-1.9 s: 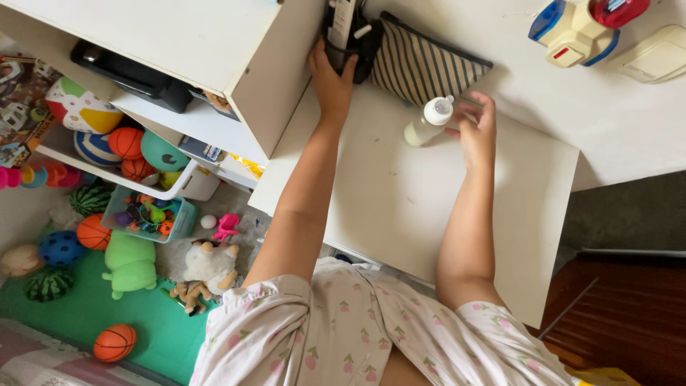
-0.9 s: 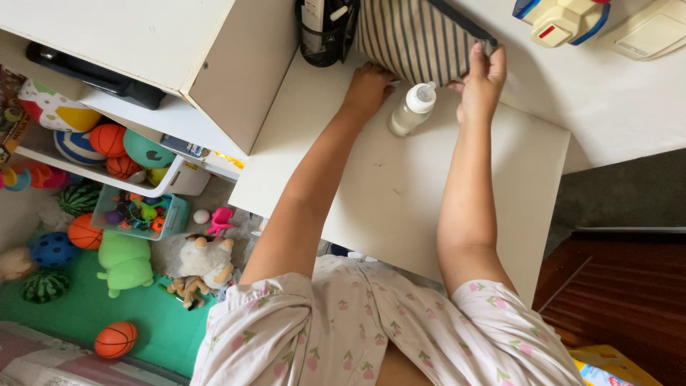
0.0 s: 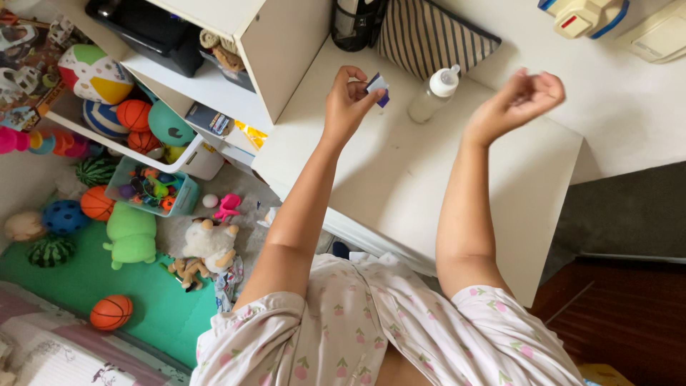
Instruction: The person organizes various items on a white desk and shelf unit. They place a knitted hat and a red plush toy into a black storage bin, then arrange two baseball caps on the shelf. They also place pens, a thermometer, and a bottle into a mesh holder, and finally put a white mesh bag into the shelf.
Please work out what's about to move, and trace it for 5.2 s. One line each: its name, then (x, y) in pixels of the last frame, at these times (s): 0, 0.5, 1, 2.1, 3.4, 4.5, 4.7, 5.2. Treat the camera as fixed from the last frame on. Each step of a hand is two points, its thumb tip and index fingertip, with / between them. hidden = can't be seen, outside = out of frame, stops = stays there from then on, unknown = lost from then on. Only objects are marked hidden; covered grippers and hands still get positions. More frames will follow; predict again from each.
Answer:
small blue and white packet: (377, 89) (384, 184) (486, 338) outside hidden hidden hidden hidden
white mesh bag: hidden (365, 286) (365, 286) (365, 286) (365, 286) (365, 286) (359, 347) outside
yellow and white plastic bag: (609, 376) (609, 376) (609, 376) outside outside hidden hidden hidden
left hand: (382, 92)/(366, 78) (385, 184)/(372, 167) (483, 335)/(484, 327) outside outside outside outside outside
right hand: (513, 70)/(530, 69) (389, 179)/(386, 172) (493, 340)/(497, 331) outside outside (375, 372)/(361, 370) (374, 347)/(366, 347) outside

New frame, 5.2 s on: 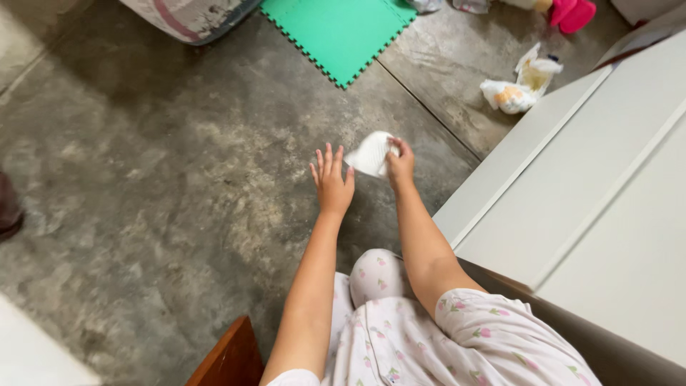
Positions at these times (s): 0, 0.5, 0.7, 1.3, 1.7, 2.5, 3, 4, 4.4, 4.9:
white mesh bag: (371, 154) hidden hidden hidden hidden hidden hidden hidden outside hidden
left hand: (352, 168)/(342, 146) (392, 106)/(369, 73) (405, 56)/(399, 45) unknown
right hand: (387, 151)/(389, 132) (410, 99)/(394, 69) (454, 34)/(445, 26) unknown

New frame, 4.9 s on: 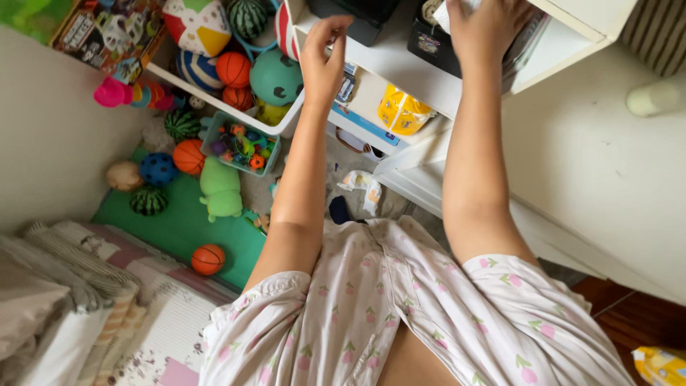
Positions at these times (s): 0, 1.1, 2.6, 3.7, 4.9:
dark blue flat box: (346, 84) (346, 84) (335, 39) outside hidden
left hand: (343, 36)/(349, 23) (309, 157)/(308, 146) (320, 57)/(304, 30) (357, 14)/outside (194, 209)/(150, 201)

